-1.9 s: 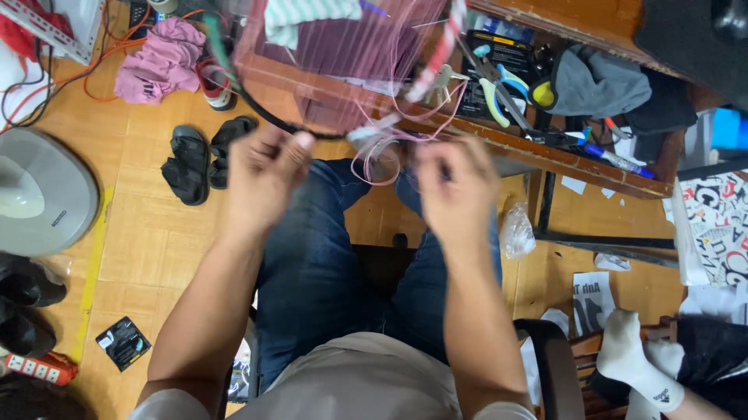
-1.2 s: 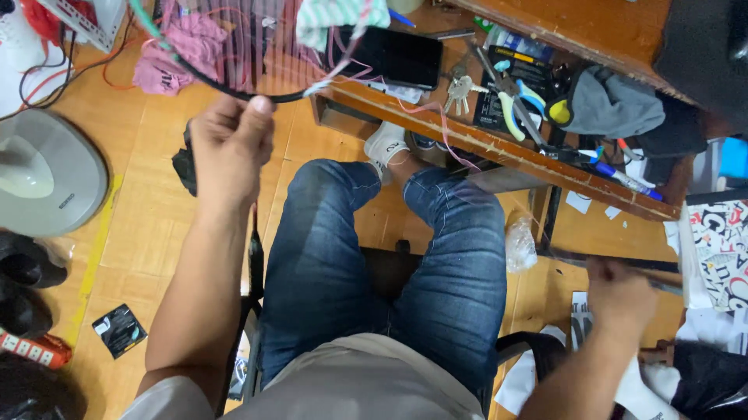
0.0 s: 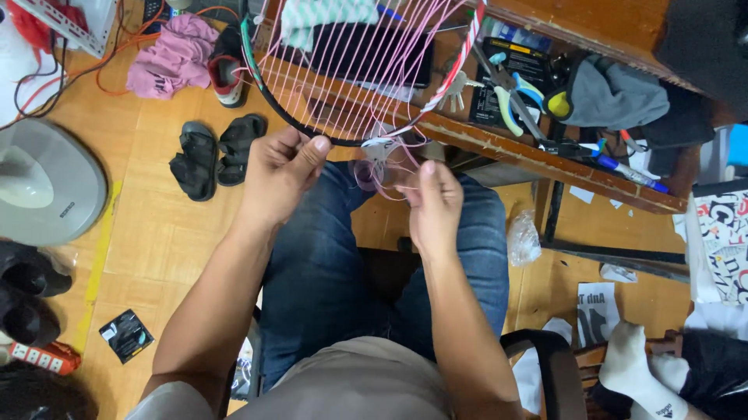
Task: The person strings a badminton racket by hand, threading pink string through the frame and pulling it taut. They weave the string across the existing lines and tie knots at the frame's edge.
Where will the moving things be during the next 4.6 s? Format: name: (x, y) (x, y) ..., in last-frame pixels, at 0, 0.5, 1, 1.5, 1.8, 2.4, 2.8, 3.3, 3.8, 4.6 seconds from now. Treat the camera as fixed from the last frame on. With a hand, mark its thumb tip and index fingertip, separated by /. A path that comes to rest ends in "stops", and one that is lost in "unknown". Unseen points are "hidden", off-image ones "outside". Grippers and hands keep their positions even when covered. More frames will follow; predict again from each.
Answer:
badminton racket: (356, 64) (367, 67) (312, 62) (224, 77) (231, 63) (302, 74) (365, 63) outside (347, 42) (475, 95)
pink racket string: (392, 173) (446, 220) (377, 199) (318, 232) (323, 224) (282, 206) (337, 212) (410, 103) (420, 176) (408, 184)
left hand: (323, 137)/(316, 161) (312, 131)/(307, 151) (265, 112)/(258, 117) (271, 132)/(265, 117) (209, 144)/(273, 129) (181, 207)/(301, 144) (322, 153)/(331, 147) (161, 38)/(191, 55) (297, 143)/(308, 149) (387, 195)/(370, 173)
right hand: (430, 164)/(419, 184) (483, 211)/(498, 234) (397, 224)/(387, 230) (388, 239)/(387, 234) (411, 223)/(400, 223) (417, 146)/(433, 97) (423, 130)/(420, 137) (475, 165)/(474, 159) (509, 220)/(519, 208) (422, 205)/(420, 180)

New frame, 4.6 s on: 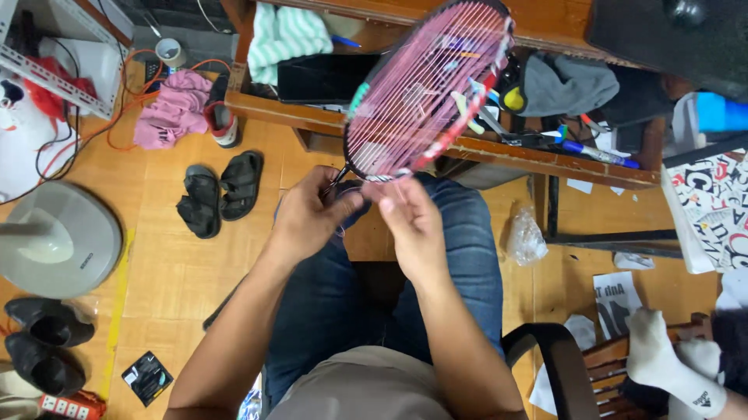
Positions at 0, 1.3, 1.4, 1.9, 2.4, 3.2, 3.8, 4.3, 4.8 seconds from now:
badminton racket: (423, 96) (236, 60) (278, 70) (313, 81) (327, 90) (366, 49) (332, 45) (263, 68) (248, 79)
pink racket string: (372, 187) (439, 211) (430, 207) (362, 179) (364, 160) (402, 135) (406, 100) (376, 144) (382, 147)
left hand: (357, 200)/(340, 182) (242, 150)/(255, 157) (266, 158)/(277, 167) (283, 170)/(293, 184) (293, 162)/(295, 184) (341, 117)/(356, 135) (329, 118)/(348, 132) (267, 119)/(289, 130) (257, 125)/(275, 139)
right hand: (387, 204)/(383, 182) (508, 223)/(522, 211) (480, 207)/(495, 185) (375, 179)/(371, 171) (382, 151)/(375, 144) (418, 116)/(416, 130) (443, 81)/(441, 81) (417, 211)/(406, 203) (421, 206)/(411, 203)

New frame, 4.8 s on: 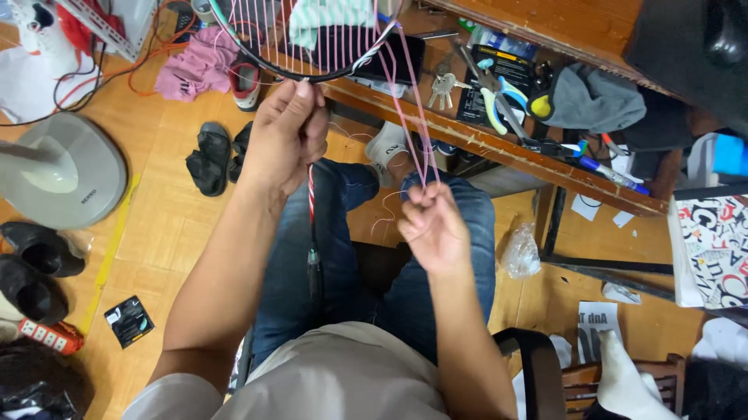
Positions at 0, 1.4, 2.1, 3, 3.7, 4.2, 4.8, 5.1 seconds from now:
badminton racket: (304, 35) (272, 38) (240, 58) (216, 39) (305, 4) (270, 16) (299, 35) (314, 42)
pink racket string: (415, 134) (419, 165) (440, 199) (361, 207) (416, 86) (426, 82) (443, 103) (402, 98)
left hand: (302, 84)/(316, 102) (288, 76)/(313, 90) (256, 85)/(279, 97) (231, 89)/(254, 114) (314, 76)/(346, 104) (273, 49)/(277, 75) (285, 74)/(289, 93) (306, 86)/(310, 106)
right hand: (441, 200)/(431, 195) (494, 245)/(487, 246) (551, 329)/(525, 320) (390, 255)/(387, 262) (434, 58)/(427, 39) (486, 131)/(482, 138) (555, 144)/(545, 156) (537, 148)/(562, 133)

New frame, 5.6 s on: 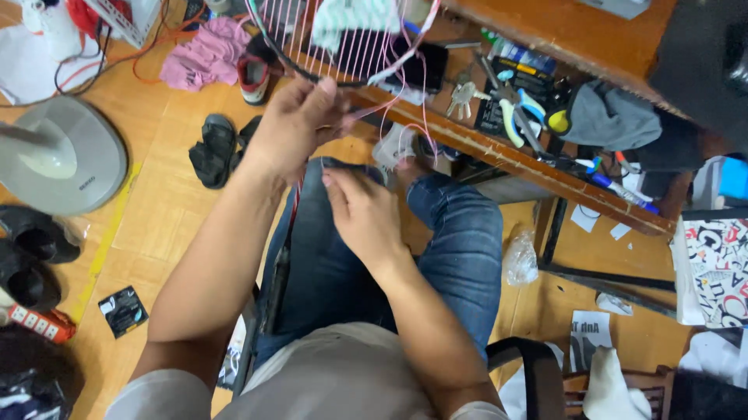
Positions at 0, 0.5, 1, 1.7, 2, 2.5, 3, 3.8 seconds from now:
badminton racket: (341, 37) (329, 51) (356, 41) (373, 40) (388, 38) (431, 46) (425, 64) (417, 88)
pink racket string: (392, 111) (361, 123) (389, 143) (392, 134) (398, 140) (414, 151) (506, 164) (487, 177)
left hand: (326, 77)/(335, 96) (318, 73)/(327, 95) (340, 88)/(345, 114) (358, 108)/(367, 125) (369, 107)/(379, 120) (393, 116)/(399, 131) (352, 128)/(334, 131) (347, 144)/(344, 143)
right hand: (328, 178)/(328, 170) (313, 213)/(312, 207) (430, 154)/(426, 124) (406, 99)/(408, 91) (417, 92)/(421, 88) (445, 100)/(448, 98) (672, 204)/(652, 217) (674, 247)/(669, 245)

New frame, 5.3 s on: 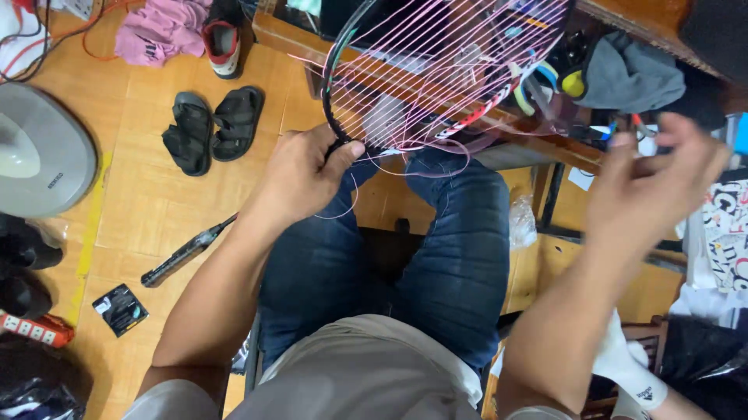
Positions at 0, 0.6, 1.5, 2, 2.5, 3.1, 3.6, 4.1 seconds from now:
badminton racket: (432, 72) (442, 72) (447, 67) (452, 75) (387, 61) (415, 71) (406, 71) (385, 25)
pink racket string: (450, 152) (480, 118) (482, 141) (519, 143) (392, 153) (387, 153) (427, 140) (460, 109)
left hand: (361, 142)/(355, 139) (365, 145)/(358, 139) (362, 154)/(329, 170) (366, 157)/(340, 168) (334, 132)/(310, 149) (357, 141)/(340, 147) (368, 139)/(340, 164) (359, 100)/(332, 148)
right hand: (659, 139)/(663, 141) (408, 150)/(418, 124) (549, 135)/(548, 136) (715, 95)/(746, 111) (431, 157)/(441, 139) (402, 136)/(425, 156) (453, 121)/(458, 134) (410, 170)/(417, 152)

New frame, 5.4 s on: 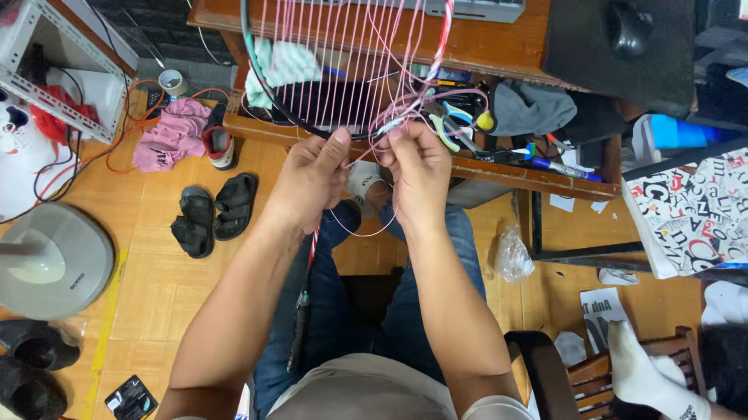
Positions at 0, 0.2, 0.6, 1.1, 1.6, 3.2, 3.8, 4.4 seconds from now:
badminton racket: (345, 64) (330, 62) (311, 63) (314, 73) (300, 69) (255, 74) (301, 78) (292, 80)
pink racket string: (403, 117) (384, 123) (414, 142) (398, 148) (384, 123) (370, 115) (370, 123) (347, 231)
left hand: (339, 129)/(340, 165) (330, 132)/(329, 166) (316, 127)/(315, 160) (315, 131)/(315, 162) (308, 133)/(306, 166) (273, 123)/(273, 158) (307, 129)/(314, 159) (299, 127)/(299, 160)
right hand: (396, 133)/(392, 133) (403, 132)/(403, 116) (567, 179)/(533, 178) (482, 192)/(476, 215) (489, 151)/(472, 146) (599, 156)/(592, 176) (552, 168)/(546, 172) (386, 247)/(389, 236)

